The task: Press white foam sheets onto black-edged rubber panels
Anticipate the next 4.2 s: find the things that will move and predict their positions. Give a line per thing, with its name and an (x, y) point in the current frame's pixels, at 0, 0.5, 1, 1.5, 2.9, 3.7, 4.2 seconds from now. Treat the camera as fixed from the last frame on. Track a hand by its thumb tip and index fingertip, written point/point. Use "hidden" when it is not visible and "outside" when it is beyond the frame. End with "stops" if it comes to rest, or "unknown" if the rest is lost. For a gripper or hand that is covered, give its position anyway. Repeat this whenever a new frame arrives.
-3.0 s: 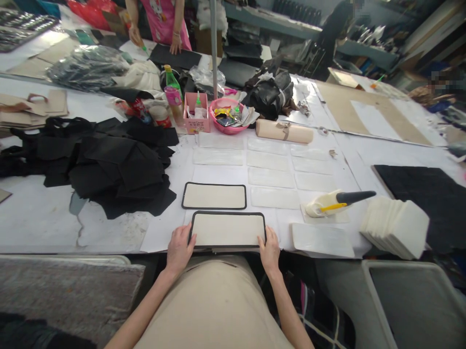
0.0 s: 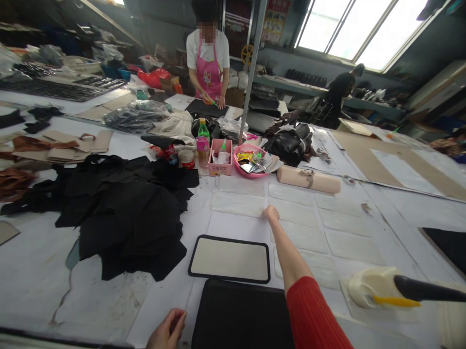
white foam sheet: (239, 205) (264, 243) (305, 342) outside outside (251, 339) (251, 338)
right hand: (262, 210)/(264, 211) (282, 245)/(285, 245) outside outside outside/(327, 341) (298, 318)/(295, 317) (297, 316)/(294, 315)

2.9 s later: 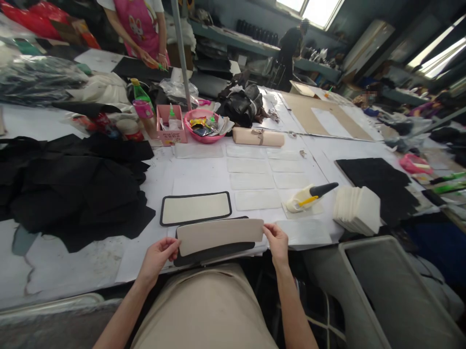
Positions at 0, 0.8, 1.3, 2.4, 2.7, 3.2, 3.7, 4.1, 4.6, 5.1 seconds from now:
left hand: (181, 242)/(178, 245) (180, 242)/(175, 248) (182, 242)/(176, 248) (180, 240)/(176, 246) (180, 240)/(176, 245) (181, 241)/(176, 246) (181, 240)/(176, 246) (181, 241)/(177, 246) (177, 240)/(172, 246) (203, 240)/(202, 223)
right hand: (263, 226)/(263, 225) (251, 225)/(250, 226) (250, 225)/(249, 225) (249, 225)/(249, 226) (249, 225)/(249, 226) (249, 226)/(249, 225) (249, 226)/(250, 225) (249, 225)/(251, 224) (247, 224)/(248, 220) (204, 236)/(204, 221)

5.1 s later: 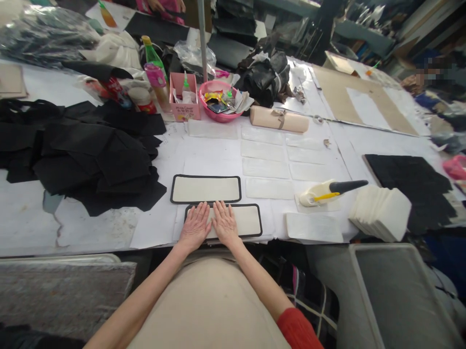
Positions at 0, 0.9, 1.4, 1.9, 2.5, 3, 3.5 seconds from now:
left hand: (211, 223)/(211, 207) (211, 223)/(210, 206) (225, 225)/(227, 210) (210, 226)/(210, 207) (209, 224)/(208, 206) (195, 229)/(188, 214) (192, 230)/(188, 222)
right hand: (212, 220)/(213, 205) (234, 221)/(237, 204) (227, 222)/(226, 207) (242, 222)/(243, 205) (251, 216)/(252, 202) (251, 220)/(256, 206) (263, 221)/(264, 214)

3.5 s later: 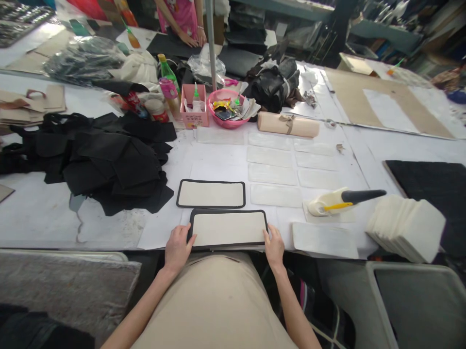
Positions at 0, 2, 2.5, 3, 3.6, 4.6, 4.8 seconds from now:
white foam sheet: (228, 229) (210, 194) stops
black rubber panel: (228, 230) (210, 195) stops
white foam sheet: (221, 137) (219, 133) (220, 136) (211, 129) (175, 169) (227, 223) (228, 223)
right hand: (266, 229)/(269, 221) (247, 143)/(246, 144) (246, 139)/(247, 140) (236, 134)/(237, 139) (252, 171)/(255, 180) (289, 237)/(292, 231) (282, 235)/(285, 230)

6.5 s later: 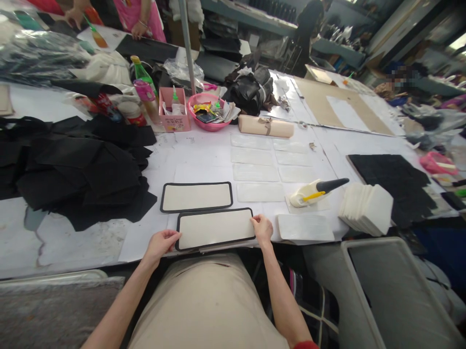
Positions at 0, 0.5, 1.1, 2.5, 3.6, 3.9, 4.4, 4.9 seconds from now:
left hand: (183, 232)/(178, 238) (182, 232)/(178, 237) (183, 231)/(179, 236) (194, 227)/(195, 219) (229, 234)/(230, 216) (229, 235)/(230, 216) (209, 232)/(209, 213) (205, 232)/(204, 213)
right hand: (253, 219)/(253, 220) (253, 218)/(252, 220) (252, 219)/(252, 220) (235, 218)/(235, 209) (235, 220)/(238, 205) (234, 220)/(238, 205) (220, 228)/(220, 211) (218, 230)/(218, 213)

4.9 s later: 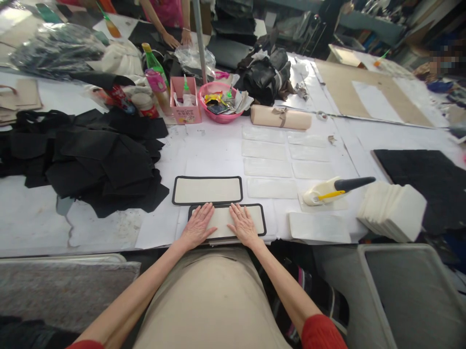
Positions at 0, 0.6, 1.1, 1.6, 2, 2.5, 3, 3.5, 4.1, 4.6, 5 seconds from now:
white foam sheet: (225, 221) (226, 222) (226, 221) (224, 224) (225, 223) (227, 223) (207, 192) (206, 190) (202, 192) stops
black rubber panel: (225, 222) (225, 222) (226, 223) (225, 225) (225, 224) (227, 224) (207, 192) (205, 191) (202, 193) stops
left hand: (214, 226)/(214, 207) (194, 230)/(190, 215) (193, 232)/(190, 224) (195, 230)/(190, 227) (194, 230)/(189, 227) (196, 226)/(190, 227) (172, 193)/(167, 193) (178, 186)/(174, 183) (229, 196)/(231, 181) stops
right hand: (227, 225)/(228, 208) (212, 238)/(211, 218) (221, 227)/(223, 208) (236, 219)/(241, 203) (261, 215)/(265, 206) (264, 220)/(264, 216) (244, 189)/(247, 187) (241, 189)/(242, 185) (296, 192)/(293, 192) (296, 180)/(298, 181) (303, 182)/(301, 183)

